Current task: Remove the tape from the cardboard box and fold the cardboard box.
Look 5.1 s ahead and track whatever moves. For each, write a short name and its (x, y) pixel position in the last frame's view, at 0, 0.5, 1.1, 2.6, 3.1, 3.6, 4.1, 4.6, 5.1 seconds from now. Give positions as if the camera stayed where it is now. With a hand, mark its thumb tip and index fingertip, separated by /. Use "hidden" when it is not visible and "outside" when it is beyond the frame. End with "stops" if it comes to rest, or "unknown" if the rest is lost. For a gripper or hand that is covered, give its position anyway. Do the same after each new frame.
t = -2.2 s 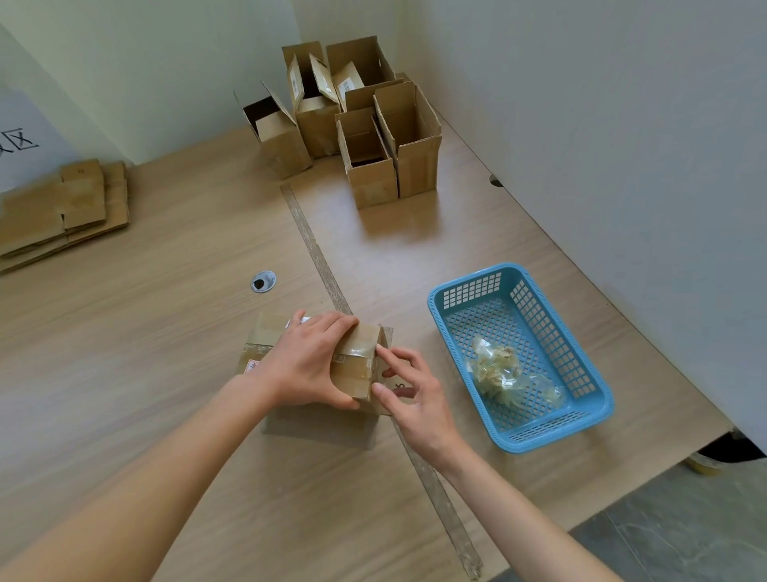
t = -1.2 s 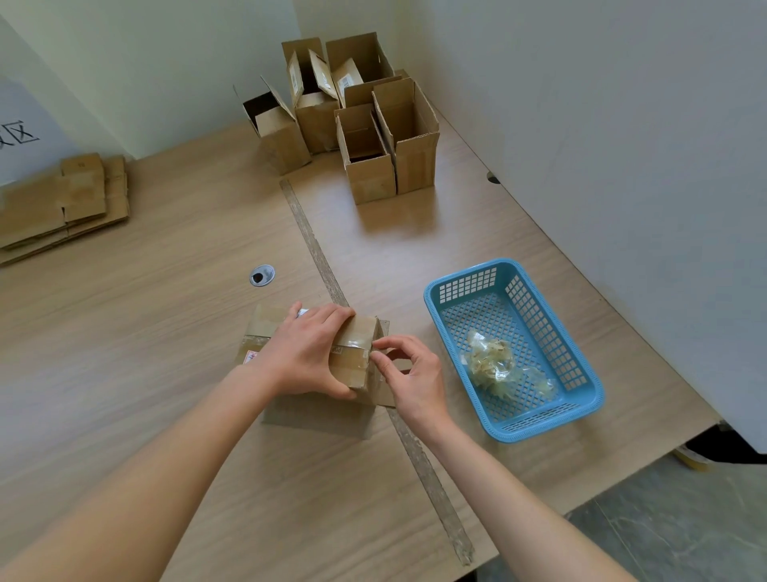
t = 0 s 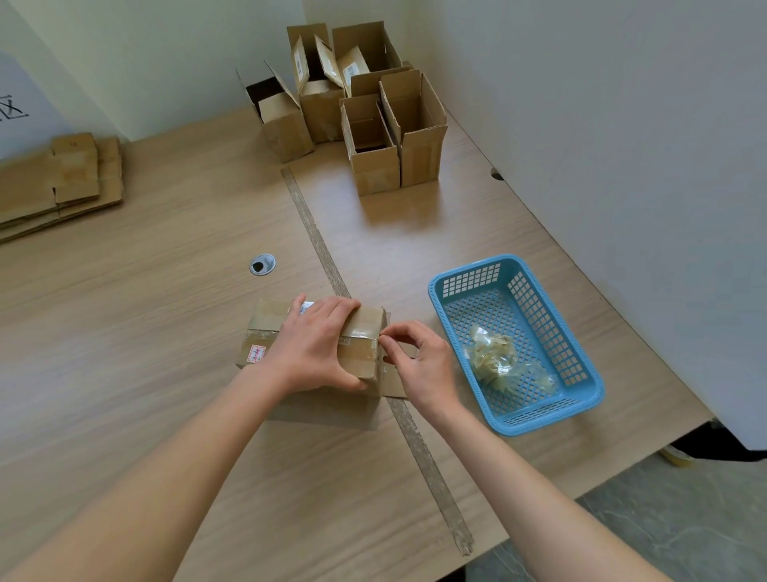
cardboard box with flower drawing and handwritten label: (316, 353) (318, 351) (317, 352) (329, 343) (333, 341) (332, 342) (330, 344) (325, 341) (322, 341)
strip of clear packing tape: (350, 336) (350, 336) (350, 336) (328, 318) (315, 303) (315, 303) (362, 339) (358, 336) (354, 345)
left hand: (368, 385)/(359, 303) (374, 381)/(359, 303) (374, 381)/(358, 303) (346, 346)/(317, 320) (350, 331)/(358, 307) (352, 331)/(358, 306) (351, 332)/(359, 307) (345, 335)/(359, 309) (342, 336)/(355, 310)
right hand: (382, 339)/(382, 338) (388, 344)/(385, 325) (381, 338)/(382, 332) (368, 363)/(365, 327) (373, 384)/(389, 364) (383, 363)/(384, 363) (392, 371)/(375, 345) (378, 347)/(376, 352) (357, 385)/(346, 348)

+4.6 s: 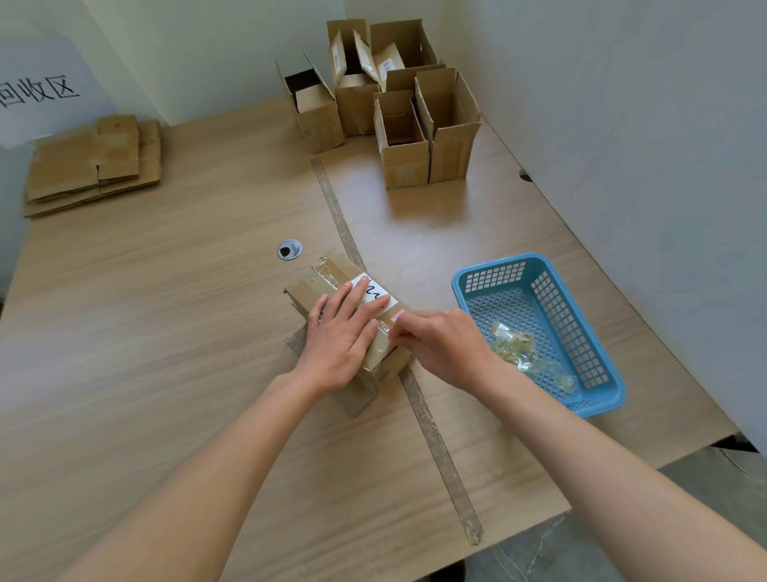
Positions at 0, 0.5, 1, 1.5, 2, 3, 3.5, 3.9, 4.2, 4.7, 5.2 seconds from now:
strip of clear packing tape: (383, 322) (381, 328) (361, 320) (370, 319) (381, 326) (383, 316) (387, 320) (386, 321) (381, 324) (381, 327) (369, 320)
left hand: (372, 319)/(386, 297) (367, 320)/(382, 297) (357, 326)/(372, 293) (362, 326)/(371, 293) (366, 326)/(373, 295) (393, 340)/(383, 301) (398, 341)/(384, 304) (400, 339)/(386, 307) (394, 346)/(383, 309) (394, 345)/(381, 309) (386, 366)/(389, 305)
right hand: (404, 333)/(402, 337) (383, 367)/(375, 330) (377, 364)/(368, 370) (388, 316)/(388, 314) (431, 321)/(422, 306) (399, 327)/(394, 314) (419, 335)/(415, 331) (420, 333)/(414, 331) (416, 334)/(407, 333) (407, 341)/(412, 338) (391, 331)/(395, 329)

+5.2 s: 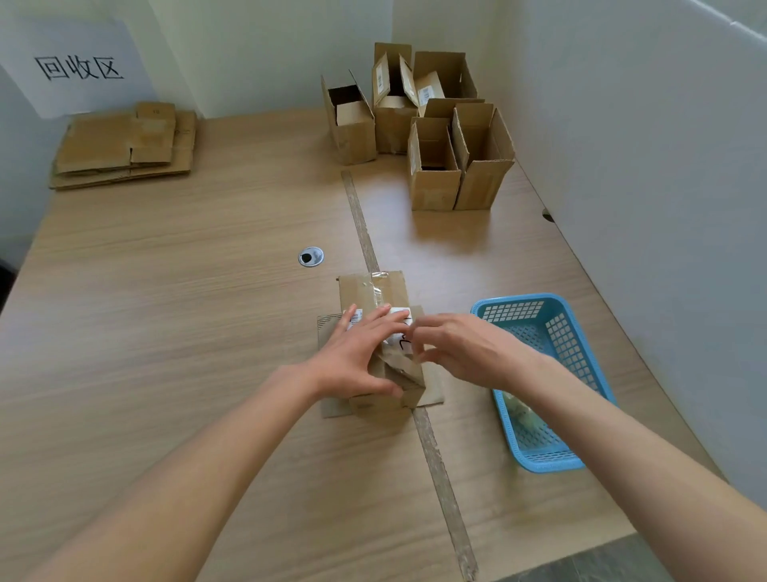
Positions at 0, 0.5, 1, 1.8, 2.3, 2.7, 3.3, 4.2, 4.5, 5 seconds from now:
cardboard box with flower drawing and handwritten label: (379, 344) (373, 342) (363, 350) (379, 360) (378, 360) (377, 361) (370, 362) (376, 363) stops
strip of clear packing tape: (393, 341) (380, 346) (361, 352) (374, 338) (400, 319) (397, 334) (357, 358) (470, 309) (470, 302) (461, 334)
left hand: (404, 389)/(413, 328) (401, 387)/(381, 306) (392, 396)/(354, 318) (371, 411)/(352, 318) (340, 398)/(347, 311) (374, 389)/(346, 310) (371, 380)/(348, 311) (366, 392)/(351, 314) (362, 398)/(351, 317) (361, 397)/(353, 318)
right hand: (415, 355)/(419, 353) (392, 356)/(398, 351) (379, 363)/(378, 362) (358, 381)/(347, 380) (435, 306)/(425, 303) (460, 332)/(450, 314) (351, 360)/(351, 338) (485, 304)/(488, 305) (546, 336)/(542, 325) (403, 332)/(418, 322)

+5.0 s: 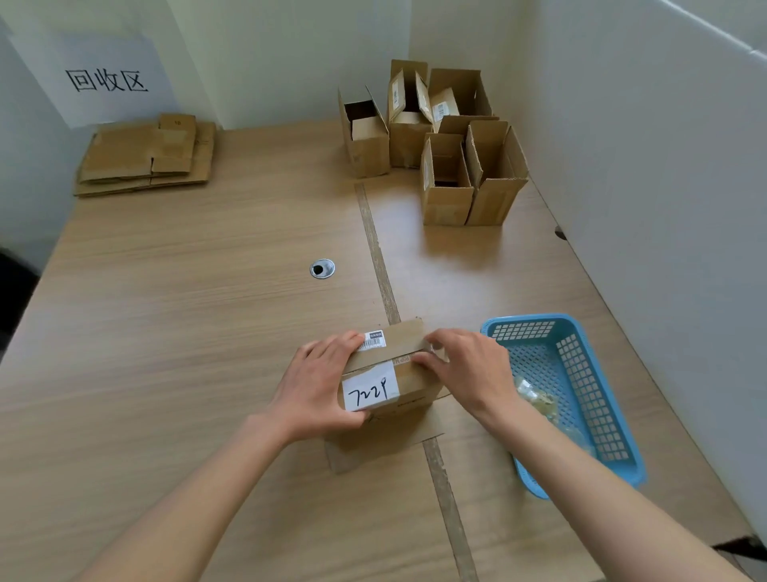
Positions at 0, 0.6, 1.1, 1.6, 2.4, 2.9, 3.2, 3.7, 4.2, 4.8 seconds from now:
cardboard box with flower drawing and handwritten label: (383, 384) (375, 386) (350, 392) (353, 393) (353, 393) (341, 398) (343, 407) (345, 379) (335, 354) (351, 392)
strip of clear packing tape: (469, 354) (455, 397) (506, 404) (525, 378) (511, 367) stops
left hand: (368, 415)/(363, 334) (366, 412)/(367, 333) (422, 423)/(394, 343) (425, 421)/(397, 337) (432, 422)/(399, 329) (320, 376)/(301, 344) (329, 401)/(289, 344) (285, 376)/(237, 320) (267, 431)/(251, 371) (316, 403)/(310, 411)
right hand: (412, 351)/(427, 340) (440, 357)/(434, 362) (487, 360)/(484, 359) (549, 426)/(546, 423) (444, 384)/(449, 357) (394, 395)/(400, 376) (404, 450)/(417, 439) (386, 377)/(418, 319) (445, 390)/(376, 354) (378, 396)/(388, 359)

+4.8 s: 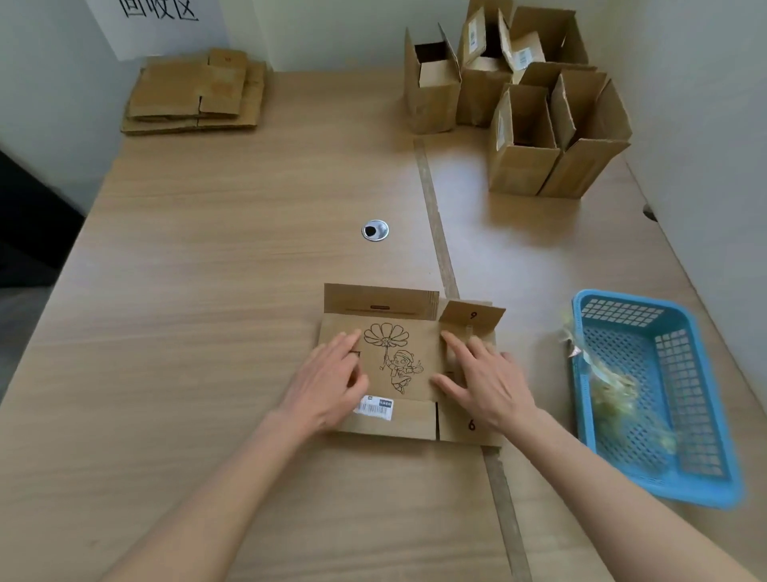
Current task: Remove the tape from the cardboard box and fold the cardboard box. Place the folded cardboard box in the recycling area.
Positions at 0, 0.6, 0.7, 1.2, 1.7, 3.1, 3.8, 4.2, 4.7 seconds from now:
cardboard box with flower drawing and handwritten label: (405, 366) (404, 383) (404, 382) (403, 372) (391, 384) outside outside outside (66, 79)
left hand: (367, 374)/(358, 381) (408, 363)/(395, 315) (411, 361)/(399, 311) (398, 360)/(373, 310) (382, 413)/(327, 355) outside outside outside outside
right hand: (435, 374)/(446, 335) (419, 354)/(427, 310) (420, 355)/(428, 310) (435, 347)/(449, 302) (446, 407)/(457, 351) outside outside outside outside

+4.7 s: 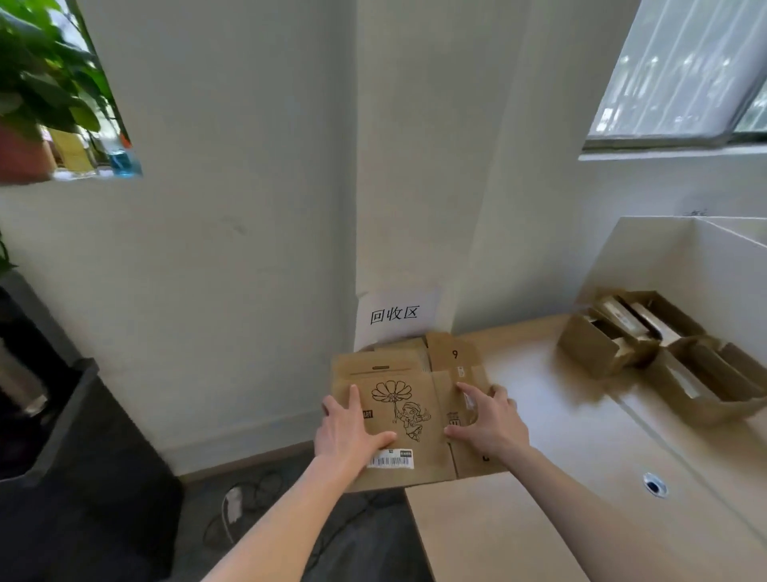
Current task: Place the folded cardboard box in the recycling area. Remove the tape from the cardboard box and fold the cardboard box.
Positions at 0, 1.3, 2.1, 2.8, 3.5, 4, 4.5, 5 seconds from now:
cardboard box with flower drawing and handwritten label: (415, 412) (417, 400) (420, 369) (415, 355) stops
left hand: (399, 432)/(350, 381) (417, 384)/(402, 348) (430, 365)/(415, 336) (619, 462)/(579, 377) outside outside outside outside/(734, 411)
right hand: (441, 428)/(459, 381) (442, 378)/(435, 344) (453, 371)/(451, 343) (698, 504)/(700, 419) unknown

